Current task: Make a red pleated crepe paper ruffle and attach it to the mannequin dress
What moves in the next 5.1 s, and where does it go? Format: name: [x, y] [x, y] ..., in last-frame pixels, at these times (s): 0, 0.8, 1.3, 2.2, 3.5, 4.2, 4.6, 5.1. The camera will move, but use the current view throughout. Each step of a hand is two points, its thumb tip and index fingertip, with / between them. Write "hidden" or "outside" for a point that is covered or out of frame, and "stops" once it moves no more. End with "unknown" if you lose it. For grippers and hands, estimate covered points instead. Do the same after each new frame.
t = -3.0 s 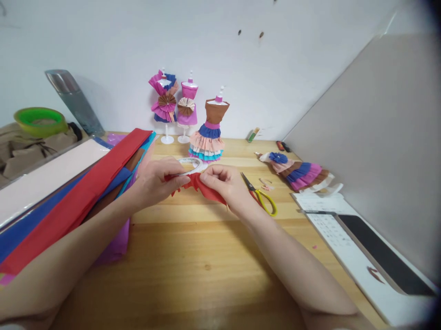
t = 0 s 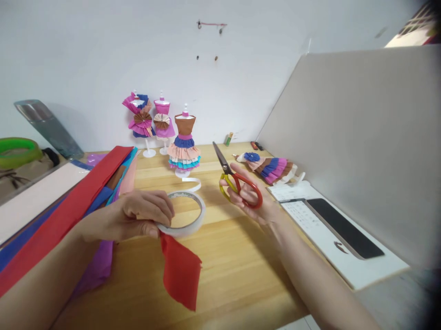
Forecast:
red crepe paper ruffle: [180, 269] [187, 304] [191, 318] [207, 301] [178, 203] [176, 198] stops
white double-sided tape roll: [181, 213] [198, 249] [212, 277] [208, 242] [162, 178] [164, 181] [167, 186] [168, 187]
red and yellow scissors: [234, 180] [220, 210] [218, 215] [215, 224] [223, 208] [227, 207] stops
white tape backing strip: [193, 185] [206, 219] [195, 214] [181, 209] stops
left hand: [163, 235]/[175, 238] [175, 282]/[180, 277] [192, 325]/[190, 306] [194, 275]/[194, 276] [161, 192]/[160, 200] [163, 193]/[161, 202] [169, 195]/[166, 205] [170, 196]/[168, 206]
right hand: [238, 189]/[228, 165] [211, 224]/[201, 204] unknown

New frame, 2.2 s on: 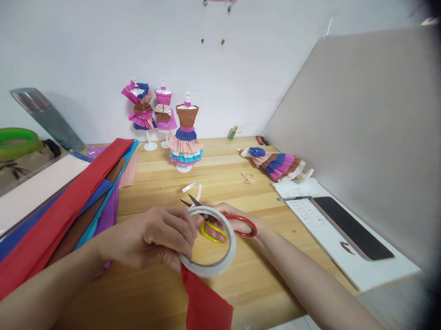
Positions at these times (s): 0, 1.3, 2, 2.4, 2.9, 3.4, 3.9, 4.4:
red crepe paper ruffle: [205, 303] [177, 199] [176, 193] [175, 195] [176, 195] [183, 199] [182, 196] [182, 195]
white double-sided tape roll: [207, 241] [161, 173] [162, 175] [166, 181] stops
red and yellow scissors: [215, 221] [224, 204] [229, 204] stops
left hand: [191, 276]/[192, 276] [159, 187]/[158, 195] [162, 187]/[160, 197] [167, 189]/[165, 200] [169, 191]/[167, 201] [171, 193]/[162, 206] [171, 191]/[168, 202] [171, 191]/[166, 202]
right hand: [217, 228]/[197, 229] [226, 194]/[228, 197] [174, 192]/[181, 195] [176, 194]/[174, 198] [176, 191]/[184, 198] [174, 192]/[187, 198] [185, 189]/[189, 196] [182, 192]/[184, 196]

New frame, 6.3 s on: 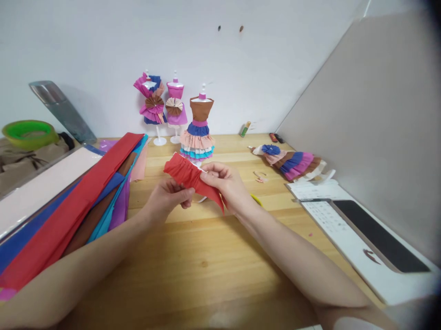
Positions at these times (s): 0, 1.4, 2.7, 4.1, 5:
red crepe paper ruffle: [192, 178] [188, 203] [169, 237] [174, 238] [177, 235]
white double-sided tape roll: [198, 168] [195, 187] [167, 217] [166, 218] [170, 218]
left hand: [199, 190]/[190, 197] [191, 189]/[181, 201] [164, 223]/[167, 241] [167, 228]/[169, 244] [167, 224]/[167, 240]
right hand: [196, 175]/[201, 174] [194, 191]/[191, 187] [180, 230]/[185, 234] [180, 225]/[188, 219] [188, 224]/[190, 231]

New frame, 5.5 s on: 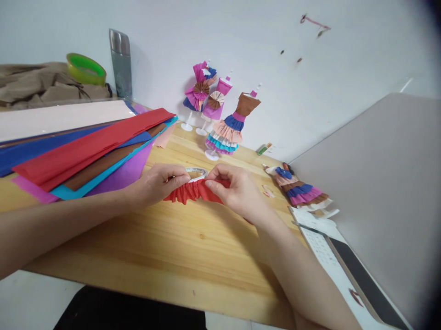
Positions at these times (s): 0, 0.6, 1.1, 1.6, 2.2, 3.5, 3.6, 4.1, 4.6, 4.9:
right hand: [208, 181]/[209, 187] [215, 189]/[217, 192] [208, 188]/[208, 196] [207, 186]/[210, 192] [209, 190]/[206, 191] [207, 190]/[205, 191] [207, 194]/[205, 194] [203, 192]/[200, 193] [204, 187]/[205, 193] [203, 187]/[204, 191]

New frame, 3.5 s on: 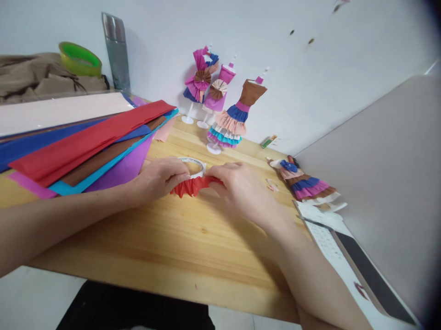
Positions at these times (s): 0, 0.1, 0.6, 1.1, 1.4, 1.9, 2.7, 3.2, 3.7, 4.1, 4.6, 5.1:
red crepe paper ruffle: [194, 185] [195, 186] [192, 187] [192, 186] [192, 187] [192, 189] [194, 184] [193, 184] [197, 184] [198, 184] [195, 160] [193, 165]
white double-sided tape roll: [191, 168] [191, 169] [191, 168] [193, 168] [192, 169] [192, 170] [193, 168] [193, 168] [193, 168] [195, 170] [184, 156] [184, 158]
left hand: [191, 173]/[182, 190] [191, 173]/[182, 189] [190, 174]/[181, 188] [189, 173]/[180, 188] [189, 174]/[181, 189] [191, 176]/[186, 191] [190, 171]/[182, 187] [189, 171]/[181, 187] [188, 172]/[181, 187] [189, 173]/[180, 187] [181, 153]/[173, 172] [182, 156]/[176, 174]
right hand: [209, 185]/[207, 185] [208, 188]/[207, 188] [204, 187]/[201, 188] [205, 182]/[206, 188] [205, 181]/[206, 186] [202, 181]/[203, 170] [207, 177]/[210, 177] [205, 181]/[208, 184] [213, 183]/[214, 184] [215, 183]/[217, 182] [205, 168]/[207, 161] [197, 169]/[203, 177]

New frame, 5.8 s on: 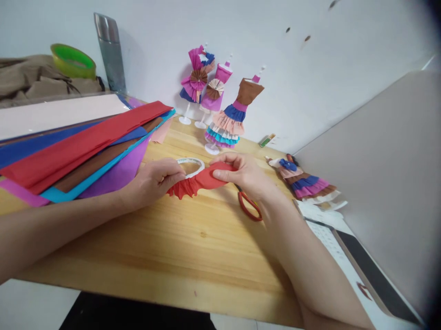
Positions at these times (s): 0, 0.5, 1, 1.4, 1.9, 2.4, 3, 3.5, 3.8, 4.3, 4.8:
red crepe paper ruffle: [199, 181] [196, 190] [194, 191] [193, 189] [194, 191] [194, 172] [186, 168] [185, 170] [191, 166] [185, 193] [183, 198]
white double-sided tape roll: [189, 168] [190, 173] [190, 174] [190, 172] [191, 174] [199, 163] [195, 160] [194, 162] [198, 157] [186, 175] [191, 178]
left hand: [186, 174]/[179, 191] [189, 180]/[183, 195] [189, 180]/[184, 194] [186, 178]/[181, 192] [187, 179]/[181, 193] [166, 146]/[174, 154] [195, 181]/[187, 190] [194, 185]/[185, 193] [195, 193]/[180, 205] [186, 172]/[178, 183] [192, 184]/[182, 201]
right hand: [210, 174]/[211, 169] [215, 182]/[213, 187] [207, 185]/[206, 192] [203, 182]/[206, 184] [200, 182]/[198, 176] [203, 171]/[203, 171] [197, 169]/[196, 172] [195, 170]/[195, 174] [201, 166]/[200, 168] [196, 185]/[186, 188] [193, 186]/[186, 174]

